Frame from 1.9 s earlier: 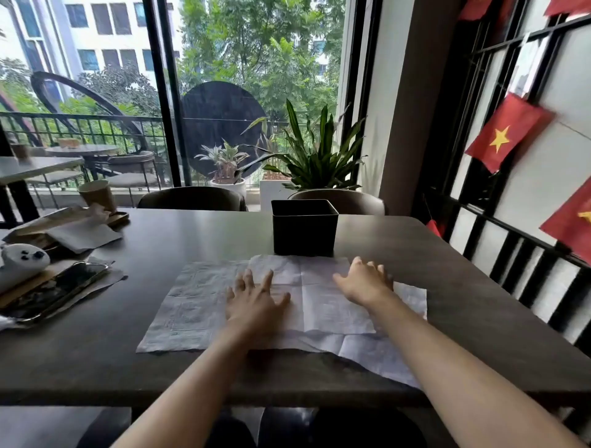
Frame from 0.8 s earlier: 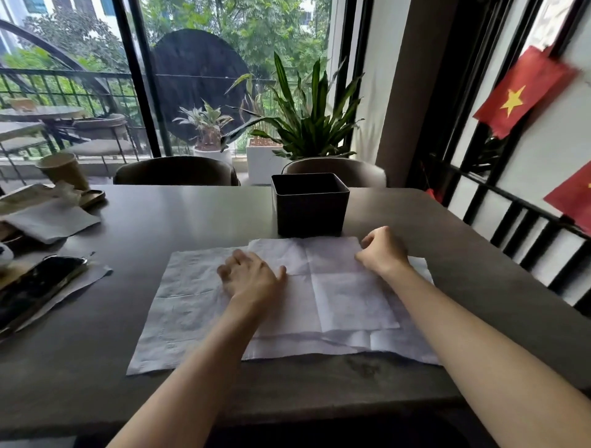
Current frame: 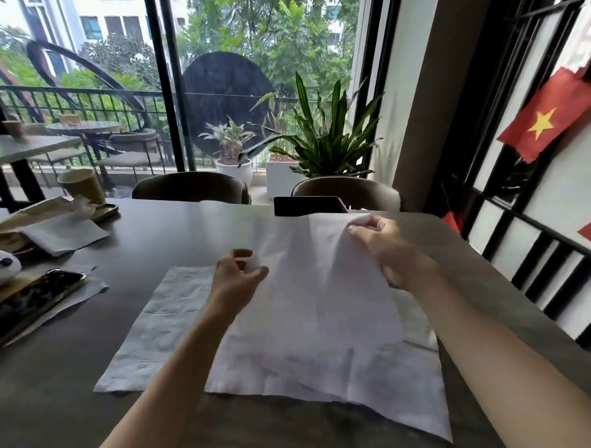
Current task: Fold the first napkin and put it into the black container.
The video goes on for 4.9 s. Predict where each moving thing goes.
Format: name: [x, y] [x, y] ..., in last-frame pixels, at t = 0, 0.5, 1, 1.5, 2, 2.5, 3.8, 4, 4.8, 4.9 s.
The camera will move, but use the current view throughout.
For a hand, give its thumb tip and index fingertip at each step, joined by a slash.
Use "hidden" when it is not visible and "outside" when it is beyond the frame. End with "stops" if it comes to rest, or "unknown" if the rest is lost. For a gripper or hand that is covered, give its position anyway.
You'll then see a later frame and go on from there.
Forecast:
white paper napkin: [316, 282] [306, 237] [302, 224] [322, 213] [359, 171] [367, 185] [373, 205] [361, 226] [325, 214] [327, 220]
left hand: [266, 266]/[251, 251] [268, 196]/[268, 205] [295, 163]/[290, 166] [263, 216]/[301, 208] [323, 244]/[297, 183] [276, 168]/[284, 163] [339, 204]/[348, 210] [327, 183]/[337, 176] [287, 155]/[308, 177] [308, 181]/[311, 191]
right hand: [348, 228]/[347, 227] [369, 205]/[363, 205] [341, 205]/[336, 195] [354, 176]/[346, 170] [377, 134]/[379, 122] [406, 144]/[392, 128] [359, 139]/[346, 129] [345, 209]/[315, 180] [344, 192]/[340, 195] [341, 192]/[337, 195]

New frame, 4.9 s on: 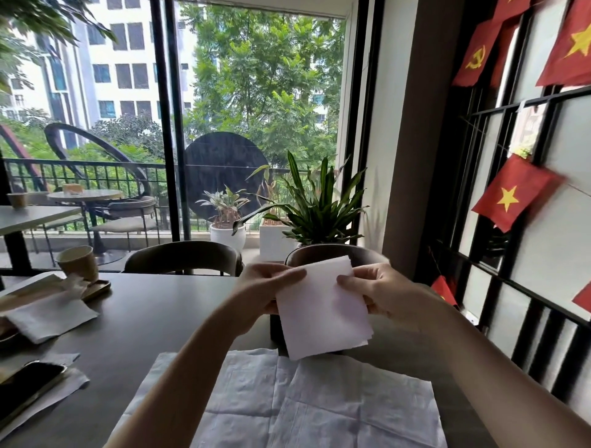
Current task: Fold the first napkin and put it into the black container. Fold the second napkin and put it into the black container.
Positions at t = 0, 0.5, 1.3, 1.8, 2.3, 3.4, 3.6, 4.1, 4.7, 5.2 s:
white paper napkin: [323, 308] [317, 293] [303, 271] [303, 286] [302, 294] [299, 294] hidden hidden hidden hidden
white paper napkin: [356, 414] [356, 414] [356, 414] [356, 414] [356, 414] [364, 398] [360, 351] [324, 294] [315, 300] [326, 268]
left hand: [304, 270]/[307, 277] [295, 281]/[294, 275] [282, 270]/[282, 280] [286, 283]/[269, 285] [288, 275]/[271, 277] [328, 377]/[296, 338] [327, 342]/[312, 336] [279, 259]/[273, 275] [285, 252]/[271, 253] [287, 289]/[292, 294]
right hand: [335, 278]/[331, 282] [333, 284]/[331, 291] [314, 261]/[321, 266] [314, 278]/[322, 283] [318, 280]/[323, 274] [367, 355]/[379, 348] [358, 307]/[366, 298] [362, 268]/[360, 262] [345, 258]/[343, 257] [354, 220]/[344, 214]

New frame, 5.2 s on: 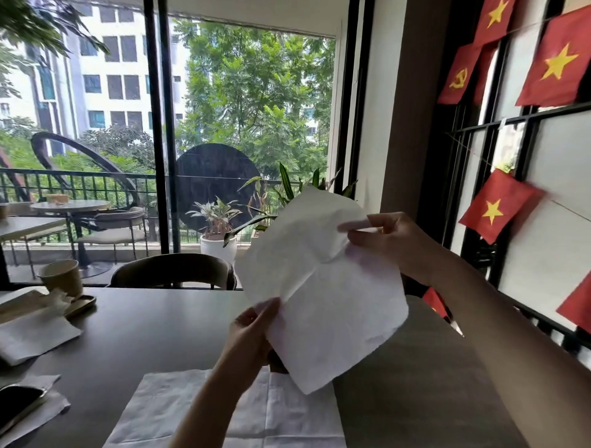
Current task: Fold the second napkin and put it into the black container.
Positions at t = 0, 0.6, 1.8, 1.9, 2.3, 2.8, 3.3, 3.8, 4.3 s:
white paper napkin: [319, 282] [327, 277] [338, 327] [340, 332] [328, 291] [319, 280] [334, 309] [302, 281] [301, 300]
left hand: [281, 305]/[286, 310] [243, 248]/[259, 247] [312, 303]/[314, 310] [312, 300]/[320, 307] [310, 254]/[321, 251] [297, 246]/[303, 238] [313, 283]/[314, 292] [286, 279]/[281, 279] [286, 294]/[285, 297]
right hand: [347, 235]/[338, 229] [387, 261]/[382, 254] [353, 250]/[342, 240] [354, 258]/[341, 247] [360, 236]/[329, 255] [347, 262]/[334, 261] [332, 268]/[328, 281] [322, 282]/[323, 286] [320, 294]/[319, 294]

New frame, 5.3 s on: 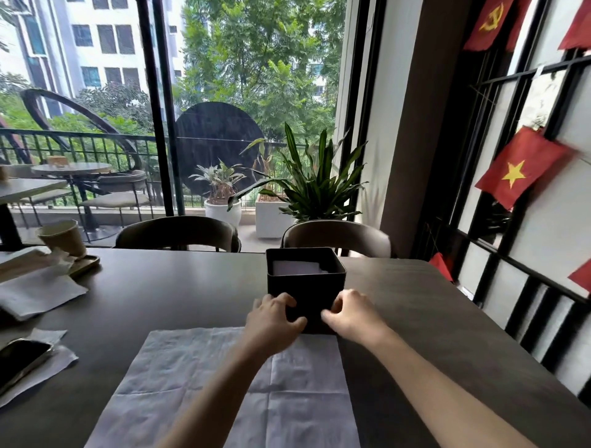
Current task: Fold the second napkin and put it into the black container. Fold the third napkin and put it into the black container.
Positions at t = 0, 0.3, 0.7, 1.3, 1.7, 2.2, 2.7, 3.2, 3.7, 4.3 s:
white paper napkin: [270, 393] [269, 399] [282, 380] [317, 265] [303, 271] [325, 273] [333, 265] [316, 263] [319, 242] [321, 230]
left hand: [304, 316]/[293, 299] [299, 361]/[286, 327] [295, 338]/[273, 292] [261, 257]/[260, 269] [273, 227]/[266, 245] [355, 215]/[331, 246] [300, 235]/[308, 246] [293, 207]/[297, 220] [297, 198]/[293, 200] [291, 229]/[287, 218]
right hand: [321, 309]/[332, 312] [308, 353]/[332, 329] [307, 319]/[315, 317] [348, 205]/[356, 200] [349, 250]/[344, 243] [339, 228]/[318, 227] [358, 221]/[338, 211] [349, 224]/[349, 217] [340, 216]/[347, 212] [339, 227]/[343, 228]

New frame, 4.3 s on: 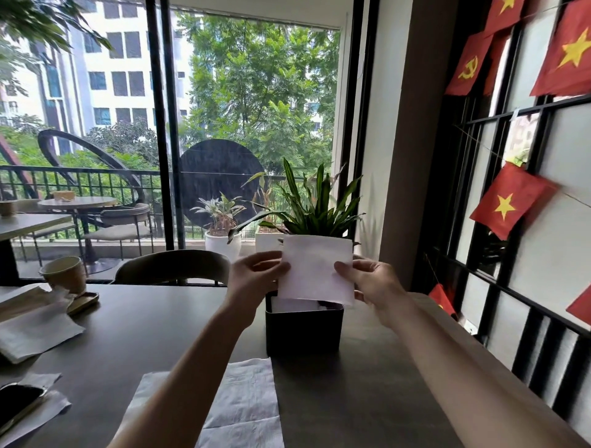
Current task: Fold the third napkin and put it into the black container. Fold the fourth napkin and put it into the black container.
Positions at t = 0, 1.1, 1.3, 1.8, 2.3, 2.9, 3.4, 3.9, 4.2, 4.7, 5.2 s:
white paper napkin: [317, 270] [299, 305] [293, 304] [293, 304] [293, 304] hidden hidden hidden hidden hidden hidden
white paper napkin: [222, 416] [222, 416] [222, 416] [222, 416] [217, 442] [299, 310] [323, 308] [316, 270] [326, 286] [277, 318] [274, 341]
left hand: [288, 268]/[284, 258] [283, 302]/[278, 294] [279, 286]/[278, 283] [251, 367]/[227, 351] [263, 352]/[255, 342] [264, 300]/[266, 309] [276, 294]/[283, 291] [253, 256]/[265, 252] [240, 259]/[263, 250] [263, 254]/[262, 237] [271, 221]/[282, 235]
right hand: [334, 265]/[338, 267] [311, 306]/[320, 299] [316, 284]/[317, 286] [280, 351]/[290, 341] [268, 390]/[290, 365] [315, 256]/[317, 260] [352, 247]/[353, 239] [380, 251]/[376, 246] [390, 249]/[382, 242] [348, 286]/[342, 267] [289, 297]/[291, 297]

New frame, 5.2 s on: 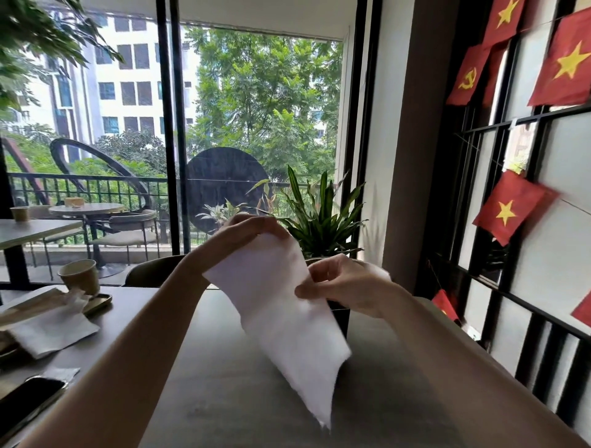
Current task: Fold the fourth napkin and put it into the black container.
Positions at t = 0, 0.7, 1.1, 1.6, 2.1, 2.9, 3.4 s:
white paper napkin: [286, 314] [321, 287] [314, 280] [318, 277] [331, 304] [308, 295] [307, 308]
left hand: [279, 224]/[288, 237] [301, 292]/[306, 269] [280, 255]/[293, 246] [288, 252]/[300, 243] [314, 279]/[314, 283] [293, 288]/[294, 282] [295, 304]/[288, 310]
right hand: [295, 295]/[297, 296] [335, 252]/[325, 248] [340, 247]/[333, 245] [337, 244]/[332, 246] [330, 262]/[328, 267] [317, 283]/[324, 293] [319, 313]/[331, 306]

